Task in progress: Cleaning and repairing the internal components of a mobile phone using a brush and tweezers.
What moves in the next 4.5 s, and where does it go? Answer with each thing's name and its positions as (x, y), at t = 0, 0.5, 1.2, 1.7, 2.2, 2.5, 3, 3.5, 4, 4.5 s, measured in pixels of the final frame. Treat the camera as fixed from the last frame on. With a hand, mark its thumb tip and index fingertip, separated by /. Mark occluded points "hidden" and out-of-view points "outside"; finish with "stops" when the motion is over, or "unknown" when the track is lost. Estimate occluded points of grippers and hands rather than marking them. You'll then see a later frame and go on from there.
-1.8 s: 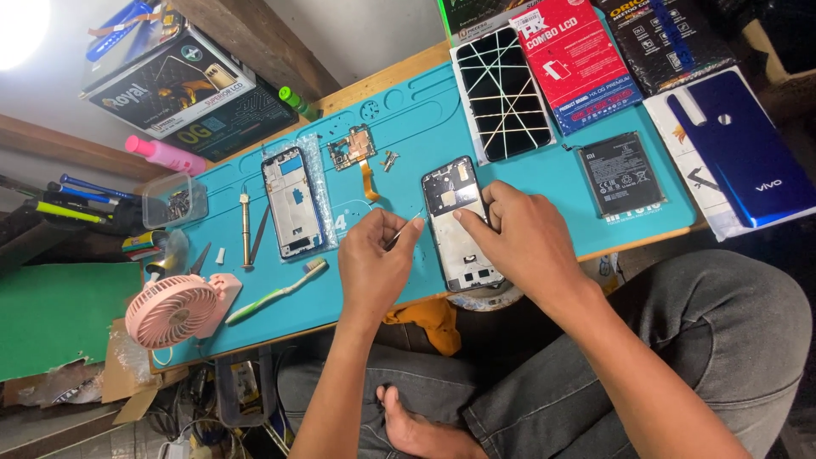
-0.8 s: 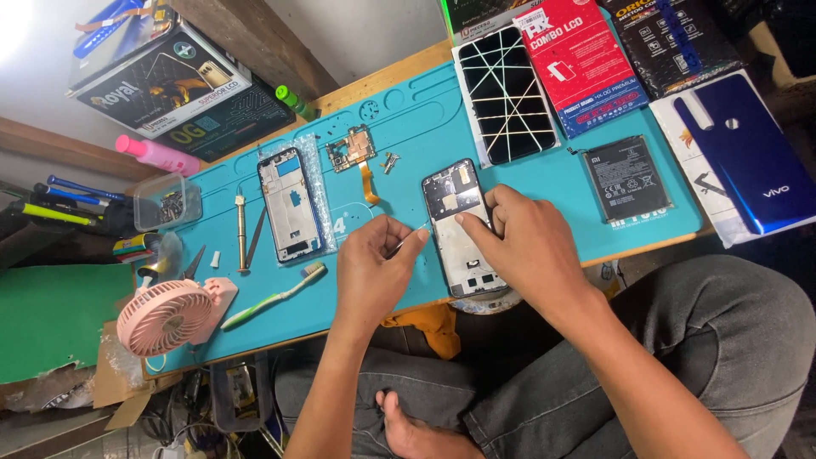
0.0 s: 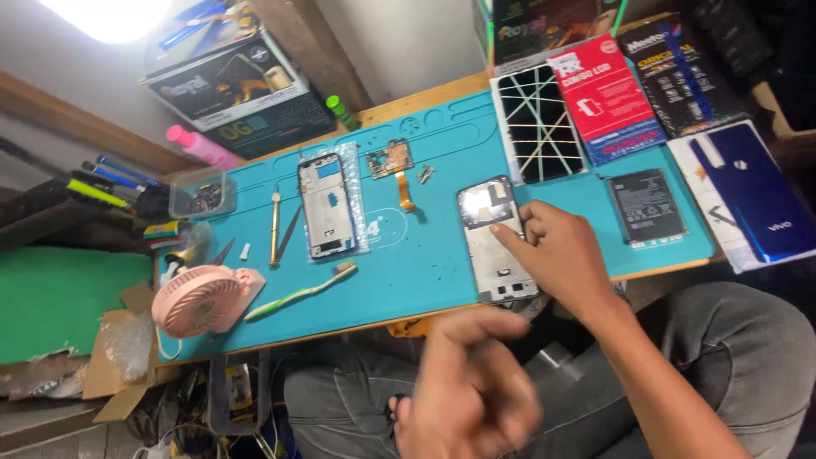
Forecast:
black and silver phone chassis: (496, 241) (512, 214) (507, 236) (509, 229) stops
curved metal tweezers: hidden hidden (395, 286) (441, 241) (454, 231) (451, 226) (456, 239) (455, 235) (459, 235) (456, 241)
left hand: (466, 402)/(451, 340) (441, 375)/(438, 366) (404, 270)/(410, 286) (452, 236)/(449, 245) (468, 225)/(467, 235) (463, 224)/(464, 234) (471, 230)/(471, 241) (470, 227)/(472, 237) (474, 229)/(475, 239) (473, 236)/(473, 247)
right hand: (497, 227)/(534, 243) (506, 207)/(538, 215) (503, 212)/(547, 223) (505, 212)/(533, 221) (510, 211)/(527, 221) stops

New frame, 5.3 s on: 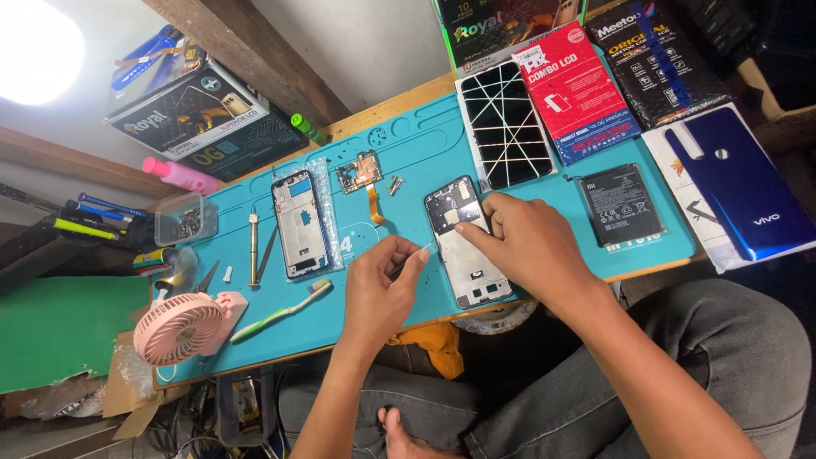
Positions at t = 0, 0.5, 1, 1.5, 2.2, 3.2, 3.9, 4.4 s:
curved metal tweezers: (407, 264) (407, 266) (406, 267) (399, 253) (419, 252) (404, 260) (423, 269) (427, 265)
left hand: (420, 254)/(424, 264) (421, 257)/(424, 265) (422, 259)/(425, 268) (425, 251)/(423, 257) (435, 244)/(437, 275) (421, 253)/(430, 262) (435, 261)/(439, 251) (435, 260)/(444, 245)
right hand: (465, 227)/(485, 220) (464, 226)/(485, 220) (463, 228)/(482, 225) (463, 227)/(482, 236) (493, 224)/(486, 210) (488, 223)/(471, 223) (495, 195)/(445, 215) (486, 187)/(454, 204)

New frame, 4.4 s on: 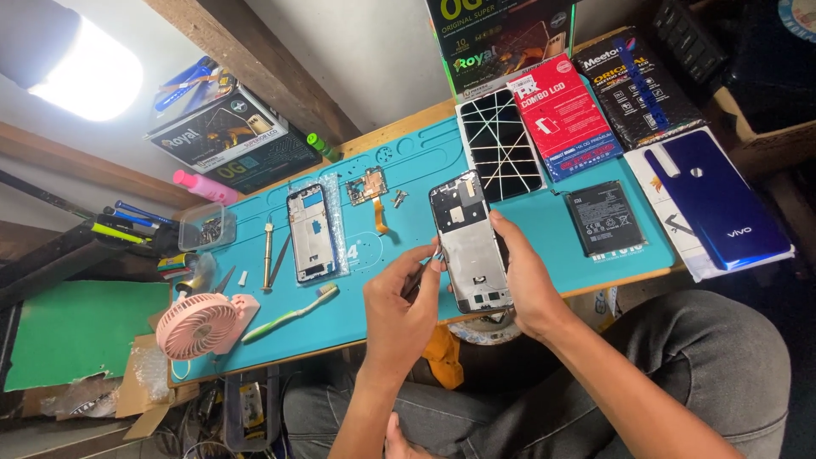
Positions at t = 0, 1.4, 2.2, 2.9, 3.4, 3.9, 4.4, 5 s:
black and silver phone chassis: (471, 242) (469, 242) (459, 254) (463, 251) (457, 256) (470, 251) (463, 256) (467, 258)
curved metal tweezers: (425, 270) (429, 265) (415, 264) (416, 261) (422, 260) (382, 266) (395, 284) (407, 281)
left hand: (431, 265)/(440, 252) (433, 262)/(441, 251) (429, 257)/(442, 261) (432, 260)/(443, 263) (425, 257)/(435, 276) (394, 260)/(401, 280) (396, 278)/(410, 281) (418, 275)/(423, 281)
right hand: (474, 198)/(450, 215) (480, 207)/(472, 211) (478, 241)/(463, 217) (481, 240)/(467, 219) (476, 243)/(454, 223) (479, 228)/(461, 243) (458, 254)/(484, 281) (469, 256)/(485, 217)

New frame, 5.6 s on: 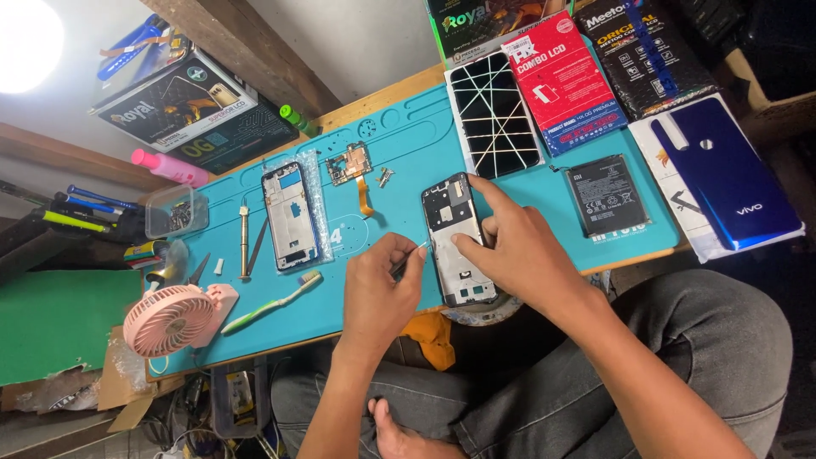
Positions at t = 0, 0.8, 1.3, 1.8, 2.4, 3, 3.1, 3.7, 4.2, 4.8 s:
curved metal tweezers: (405, 260) (405, 247) (402, 241) (400, 243) (401, 241) (404, 245) (403, 238) (397, 229) (400, 240) (397, 232)
left hand: (417, 249)/(421, 257) (417, 240)/(420, 249) (415, 233)/(418, 243) (414, 235)/(418, 244) (414, 235)/(417, 243) (415, 237)/(420, 247) (413, 233)/(417, 243) (408, 220)/(412, 230) (411, 233)/(414, 242) (407, 228)/(412, 236)

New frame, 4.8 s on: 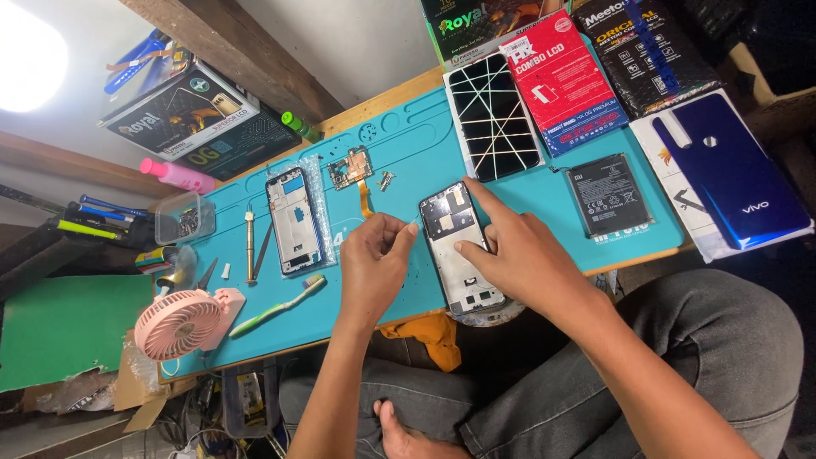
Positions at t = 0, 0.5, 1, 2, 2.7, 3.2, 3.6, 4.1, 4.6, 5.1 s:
black and silver phone chassis: (460, 249) (452, 251) (452, 250) (453, 251) (452, 251) (443, 254) (441, 253) (449, 247) stops
curved metal tweezers: (399, 236) (397, 234) (390, 230) (393, 249) (386, 250) (394, 247) (387, 249) (404, 254) (430, 251) (386, 248)
left hand: (408, 231)/(414, 240) (410, 229)/(415, 241) (402, 222)/(408, 234) (407, 239)/(410, 251) (405, 238)/(406, 251) (406, 244)/(416, 247) (395, 245)/(409, 256) (411, 249)/(412, 265) (434, 246)/(434, 250) (401, 236)/(417, 245)
right hand: (462, 247)/(467, 185) (452, 250)/(462, 185) (450, 247)/(449, 185) (450, 245)/(448, 185) (449, 245)/(445, 183) (443, 250)/(433, 184) (443, 249)/(432, 182) (439, 237)/(444, 179) (445, 236)/(445, 181) (460, 220)/(447, 183)

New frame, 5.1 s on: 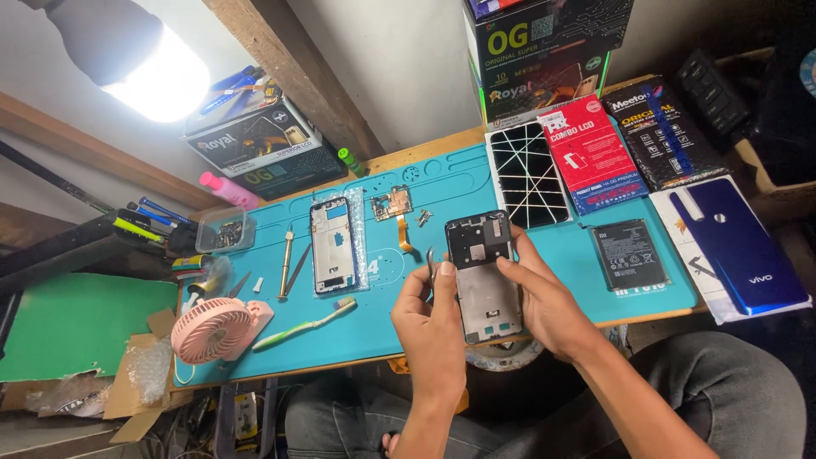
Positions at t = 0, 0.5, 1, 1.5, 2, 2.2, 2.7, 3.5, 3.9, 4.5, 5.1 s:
black and silver phone chassis: (485, 278) (484, 278) (484, 279) (494, 283) (497, 282) (505, 284) (501, 282) (501, 283) (510, 272) (513, 268) (556, 246)
curved metal tweezers: (431, 274) (425, 270) (420, 269) (431, 258) (432, 254) (436, 255) (436, 249) (435, 246) (433, 247) (433, 256) (356, 277)
left hand: (446, 265)/(459, 274) (446, 262)/(452, 269) (436, 261)/(440, 260) (449, 258)/(459, 263) (447, 254)/(457, 257) (462, 252)/(463, 252) (446, 247)/(455, 246) (455, 245)/(464, 245) (453, 241)/(465, 244) (456, 251)/(458, 246) (381, 274)/(376, 265)
right hand: (500, 257)/(487, 224) (511, 250)/(487, 224) (517, 241)/(487, 225) (508, 248)/(481, 227) (509, 236)/(479, 246) (513, 224)/(471, 257) (507, 227)/(480, 257) (509, 234)/(479, 232) (507, 218)/(481, 235) (543, 219)/(477, 245) (598, 192)/(518, 208)

